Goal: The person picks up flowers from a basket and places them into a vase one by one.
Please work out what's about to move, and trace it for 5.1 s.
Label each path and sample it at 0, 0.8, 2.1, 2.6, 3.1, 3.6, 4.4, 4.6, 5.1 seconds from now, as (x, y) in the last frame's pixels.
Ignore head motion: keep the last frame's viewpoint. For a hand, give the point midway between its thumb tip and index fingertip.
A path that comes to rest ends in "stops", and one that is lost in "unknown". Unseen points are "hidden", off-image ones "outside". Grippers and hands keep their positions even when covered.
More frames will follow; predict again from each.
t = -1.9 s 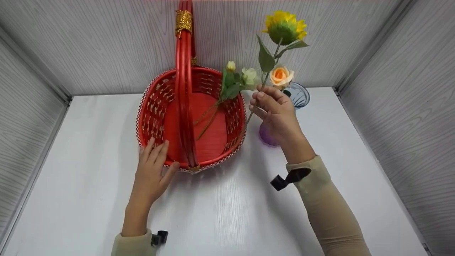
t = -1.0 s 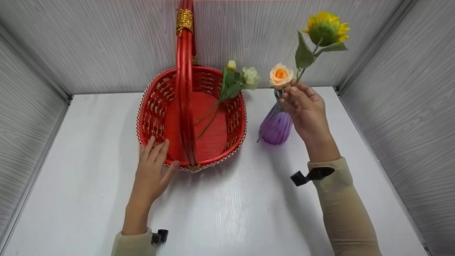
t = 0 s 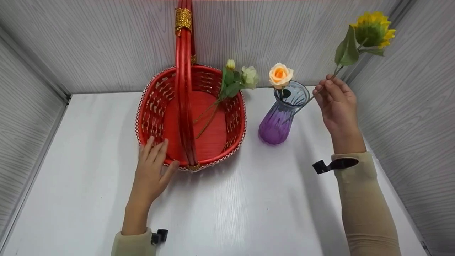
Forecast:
yellow sunflower with stem: (341, 68) (363, 63) (331, 60) (322, 63) (318, 67) (300, 83) stops
right hand: (322, 77) (341, 68) (311, 73) (305, 76) (303, 78) (304, 79) (295, 87) (287, 90) (262, 99)

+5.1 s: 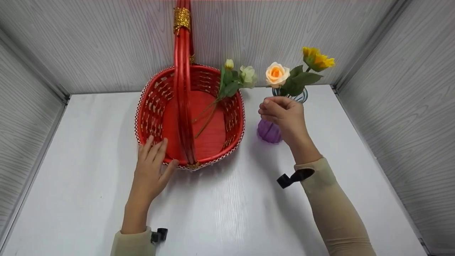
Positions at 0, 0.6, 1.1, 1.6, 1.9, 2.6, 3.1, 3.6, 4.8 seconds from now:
right hand: (261, 98) (235, 99) (222, 97) (211, 96) (207, 97) (206, 101) (205, 105) (205, 104) (210, 100)

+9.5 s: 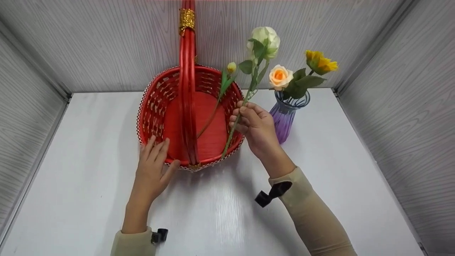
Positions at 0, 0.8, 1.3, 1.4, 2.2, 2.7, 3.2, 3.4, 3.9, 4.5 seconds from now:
white rose with leafy stem: (250, 90) (280, 87) (297, 91) (302, 91) (334, 95) (346, 93) (364, 90) (368, 88) (371, 85) (353, 78)
right hand: (236, 103) (258, 100) (275, 100) (279, 100) (307, 99) (318, 95) (332, 90) (336, 88) (338, 86) (322, 86)

